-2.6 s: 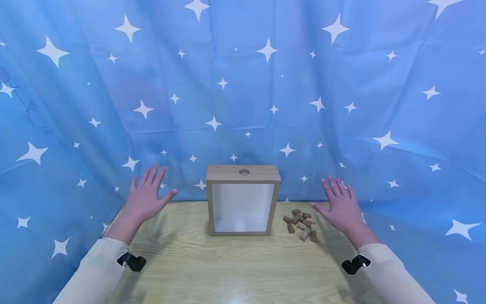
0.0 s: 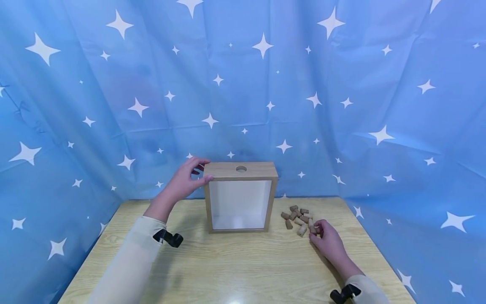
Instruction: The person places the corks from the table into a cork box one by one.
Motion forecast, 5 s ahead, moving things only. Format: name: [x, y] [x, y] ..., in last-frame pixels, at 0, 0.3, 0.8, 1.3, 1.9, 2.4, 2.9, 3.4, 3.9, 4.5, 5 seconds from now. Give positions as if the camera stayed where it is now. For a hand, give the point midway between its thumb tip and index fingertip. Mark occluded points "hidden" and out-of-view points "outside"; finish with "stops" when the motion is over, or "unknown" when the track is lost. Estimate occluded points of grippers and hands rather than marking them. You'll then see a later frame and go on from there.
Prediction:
brown cork: [314, 231] [315, 229] [315, 227] [317, 217] [312, 193] [303, 177] [295, 165] [277, 161] [257, 162] [238, 171] [219, 219]
right hand: [318, 231] [320, 232] [324, 229] [324, 217] [320, 194] [312, 179] [303, 165] [286, 159] [266, 159] [249, 165] [249, 167]

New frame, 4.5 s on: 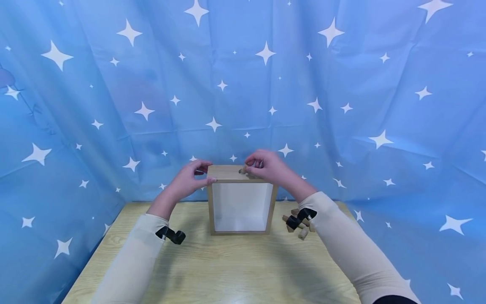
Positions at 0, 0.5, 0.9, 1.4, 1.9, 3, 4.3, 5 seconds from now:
brown cork: [244, 169] [225, 213] stops
long pale cork: [304, 234] [304, 234] [304, 234] [304, 234] [304, 234] [304, 234] [302, 232] [303, 224]
right hand: [252, 167] [251, 169] [261, 170] [283, 174] [301, 193] [312, 228] [307, 234] [307, 223]

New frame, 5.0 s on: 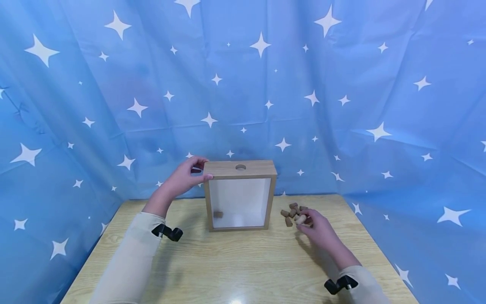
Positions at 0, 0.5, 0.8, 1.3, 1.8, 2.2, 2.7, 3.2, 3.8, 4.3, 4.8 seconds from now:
long pale cork: [301, 220] [300, 212] [299, 207] [297, 191] [292, 178] [287, 168] [271, 158] [253, 156] [240, 161] [237, 167] [232, 218]
right hand: [305, 218] [302, 213] [301, 207] [300, 190] [296, 177] [290, 169] [275, 160] [257, 158] [248, 161] [246, 162] [254, 163]

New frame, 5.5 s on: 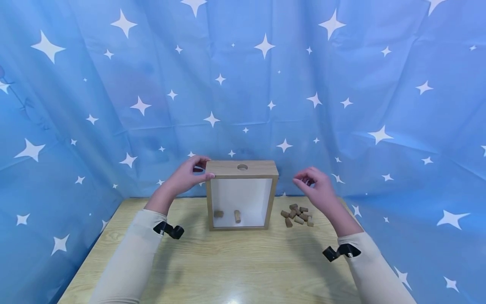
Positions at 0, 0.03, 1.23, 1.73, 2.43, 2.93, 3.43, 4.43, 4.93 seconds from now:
light tan cork: [310, 221] [310, 221] [310, 221] [311, 220] [310, 220] [311, 221] [314, 220] [304, 180] [286, 166]
right hand: [299, 180] [301, 181] [318, 214] [315, 220] [315, 221] [316, 221] [321, 220] [311, 182] [295, 167]

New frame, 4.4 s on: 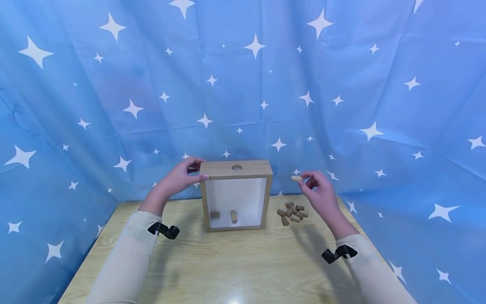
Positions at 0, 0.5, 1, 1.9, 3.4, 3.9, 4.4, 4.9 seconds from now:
light tan cork: [297, 178] [279, 165] [263, 161] [239, 164] [245, 218] stops
right hand: [305, 180] [288, 165] [272, 161] [248, 162] [265, 164] [287, 176] [293, 202] [290, 217]

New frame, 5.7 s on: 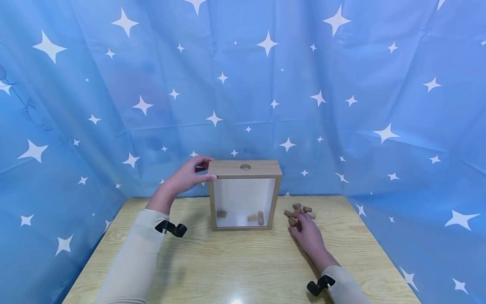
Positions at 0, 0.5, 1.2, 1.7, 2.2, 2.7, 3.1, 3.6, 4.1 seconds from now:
brown cork: [292, 222] [293, 222] [296, 221] [295, 215] [293, 205] [298, 184] [293, 176] [283, 169] [271, 163]
right hand: [297, 223] [297, 224] [299, 224] [298, 216] [298, 207] [302, 186] [296, 178] [288, 170] [276, 165]

